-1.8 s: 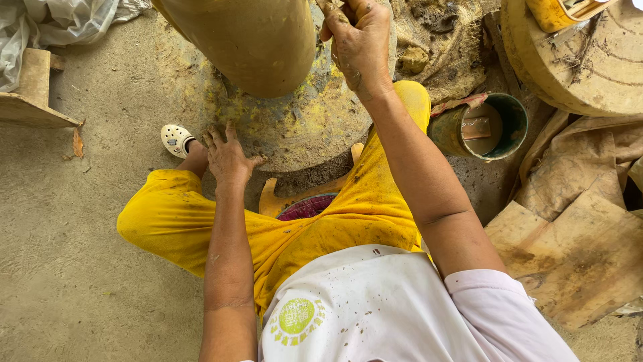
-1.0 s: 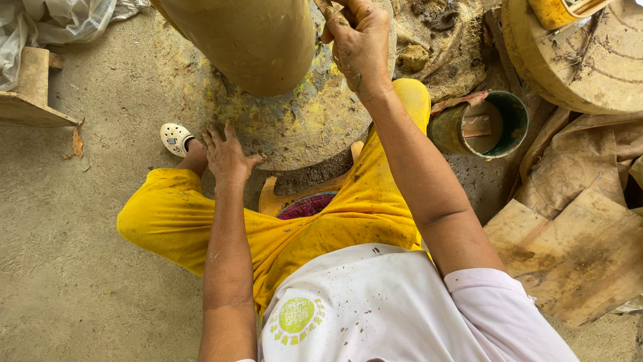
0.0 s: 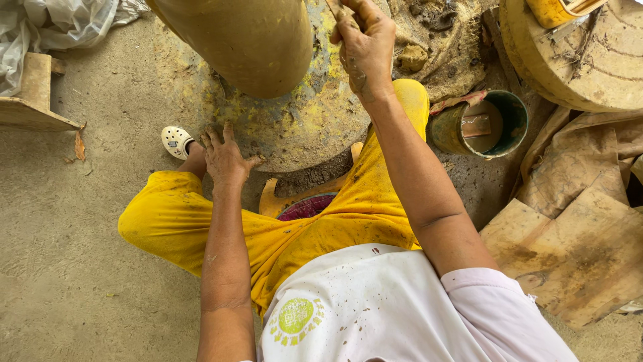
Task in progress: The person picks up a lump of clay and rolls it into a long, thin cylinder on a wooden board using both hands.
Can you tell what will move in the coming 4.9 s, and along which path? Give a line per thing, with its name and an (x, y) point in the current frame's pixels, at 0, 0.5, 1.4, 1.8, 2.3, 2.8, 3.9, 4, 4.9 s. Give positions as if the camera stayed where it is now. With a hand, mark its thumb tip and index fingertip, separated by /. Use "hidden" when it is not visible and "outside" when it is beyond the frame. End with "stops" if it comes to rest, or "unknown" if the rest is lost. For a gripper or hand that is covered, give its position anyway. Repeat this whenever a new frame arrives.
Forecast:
wooden pottery knife: (337, 10) (324, 14) (397, 40) (354, 48) (345, 63) (340, 69) (338, 20) (335, 14) (338, 10)
left hand: (260, 160)/(226, 122) (261, 160)/(226, 124) (273, 148)/(241, 126) (302, 159)/(285, 140) (276, 155)/(257, 132) (247, 148)/(201, 109) (286, 159)/(229, 122) (288, 159)/(231, 123) (295, 159)/(236, 126)
right hand: (341, 14)/outside (329, 23)/(329, 6) (393, 53)/(393, 40) (352, 72)/(363, 43) (348, 81)/(353, 56) (342, 89)/(346, 61) (340, 24)/outside (339, 20)/outside (340, 10)/outside

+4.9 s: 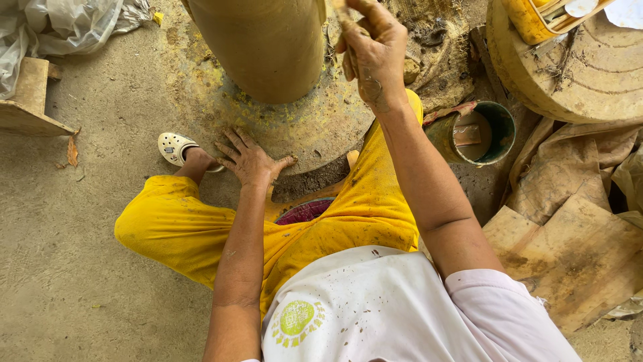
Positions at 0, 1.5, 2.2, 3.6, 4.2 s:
wooden pottery knife: (344, 18) (336, 29) (337, 31) (441, 49) (445, 155)
tall clay vase: (262, 42) (262, 42) (262, 42) (267, 46) (249, 35)
left hand: (294, 162)/(236, 129) (293, 161)/(237, 128) (292, 161)/(235, 126) (281, 160)/(230, 116) (234, 155)/(199, 148)
right hand: (346, 18)/outside (339, 34)/(340, 13) (341, 39)/(340, 20) (435, 64)/(440, 54) (445, 162)/(450, 152)

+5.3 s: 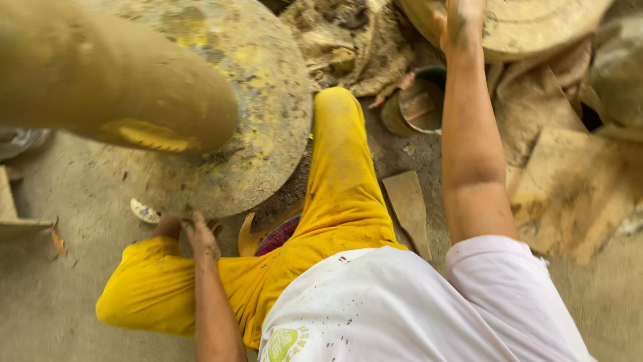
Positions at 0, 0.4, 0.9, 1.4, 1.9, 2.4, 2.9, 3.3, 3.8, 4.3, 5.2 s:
round pottery wheel: (186, 106) (201, 120) (189, 128) (188, 122) (188, 122) (188, 122) (189, 118) (188, 102) (200, 113) stops
tall clay vase: (106, 75) (164, 100) (159, 111) (166, 104) (166, 104) (166, 104) (152, 103) (116, 75) (154, 103) stops
large lump of clay: (342, 58) (342, 58) (342, 58) (342, 58) (342, 58) (342, 58) (342, 58) (342, 58) (342, 58) (328, 68) hidden
left hand: (197, 213)/(187, 224) (185, 204)/(170, 206) (187, 192)/(176, 208) (191, 191)/(183, 203) (186, 189)/(194, 201) (245, 208)/(205, 191) (261, 206)/(225, 176) (251, 189)/(229, 172) (259, 174)/(234, 164) (260, 180)/(238, 170) (265, 185)/(245, 175)
right hand: outside (402, 96)/(401, 89) (434, 105)/(440, 109) (275, 128)/(258, 107) (222, 137)/(186, 114) (169, 88)/(186, 27) (224, 120)/(208, 94) (380, 68)/(381, 59) (341, 98)/(345, 80) (333, 81)/(335, 58) (338, 53)/(333, 45)

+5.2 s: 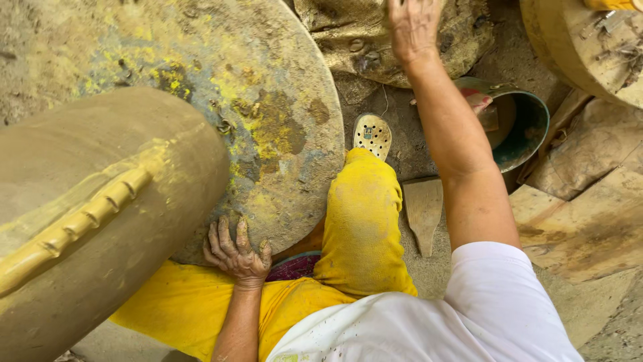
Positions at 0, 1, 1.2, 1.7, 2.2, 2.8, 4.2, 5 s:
large lump of clay: hidden (416, 30) (489, 163) outside outside outside (406, 343) outside
notched plywood board: (583, 223) (583, 223) (583, 223) (583, 223) (583, 223) (583, 223) (558, 217) (616, 294)
left hand: (266, 243)/(242, 220) (269, 250)/(243, 229) (273, 261)/(244, 231) outside/(240, 354) outside outside (385, 345)/(404, 290) outside/(375, 320)
right hand: (403, 7)/outside (417, 40)/(412, 18) (468, 145)/(486, 104) outside outside (482, 312)/(524, 298) (585, 265)/(558, 247) (613, 307)/(612, 286)

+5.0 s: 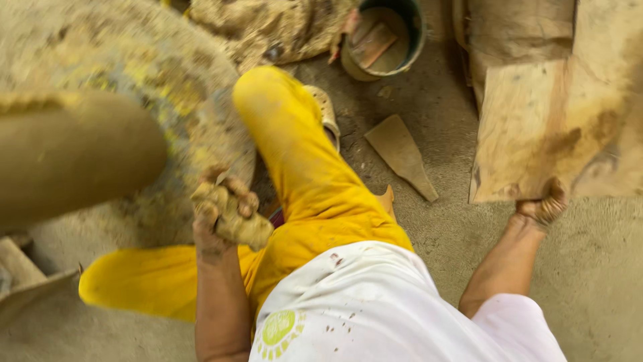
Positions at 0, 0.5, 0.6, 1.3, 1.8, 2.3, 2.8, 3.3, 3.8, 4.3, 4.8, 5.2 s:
large lump of clay: (231, 213) (211, 251) (213, 255) (212, 260) (242, 228) (250, 207) (262, 203) (250, 206) (217, 206) (315, 92) (322, 95) (322, 95)
small piece of clay: hidden hidden hidden hidden hidden hidden hidden hidden (309, 227) (359, 185) (269, 169) (210, 214)
notched plywood board: (568, 111) (417, 39) (391, 48) (320, 58) (289, 95) stops
left hand: (207, 207)/(222, 166) (187, 245)/(194, 207) (189, 248)/(194, 212) (193, 254)/(198, 217) (214, 248)/(218, 181) (264, 223)/(197, 183) (264, 219)/(222, 174) (226, 241)/(216, 186) (188, 191)/(193, 165) (332, 117)/(340, 74) (302, 145)/(292, 112) (236, 186)/(226, 181)
right hand: (557, 118)/(557, 106) (503, 86)/(507, 69) (483, 74)/(485, 59) (412, 88)/(416, 72) (317, 188)/(300, 154) (278, 226)/(259, 185) (287, 222)/(278, 208) (282, 218)/(273, 212) (311, 210)/(304, 191) (381, 180)/(367, 136) (334, 167)/(317, 132) (348, 134)/(337, 122)

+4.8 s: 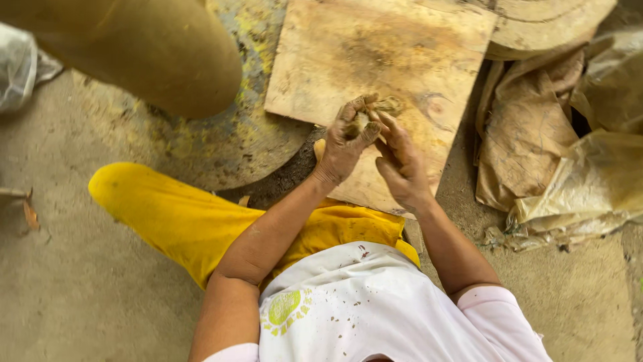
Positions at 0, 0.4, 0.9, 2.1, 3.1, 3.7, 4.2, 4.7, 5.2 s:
large lump of clay: (386, 107) (386, 107) (371, 109) (300, 136) (321, 152) (325, 137) (287, 134) (286, 142) (309, 147)
small piece of clay: (359, 124) (264, 157) (192, 139) (208, 156) stops
left hand: (375, 126)/(373, 101) (283, 150)/(275, 143) (213, 135)/(193, 125) (294, 133)/(285, 91) (340, 161)/(297, 101) (343, 170)/(308, 114) (282, 142)/(269, 97) (255, 121)/(257, 100) (300, 167)/(304, 120)
right hand: (385, 157)/(389, 121) (411, 132)/(409, 118) (379, 124)/(377, 88) (313, 159)/(322, 135) (319, 165)/(311, 139) (320, 143)/(320, 121) (312, 165)/(304, 140) (323, 163)/(316, 141) (323, 178)/(315, 149)

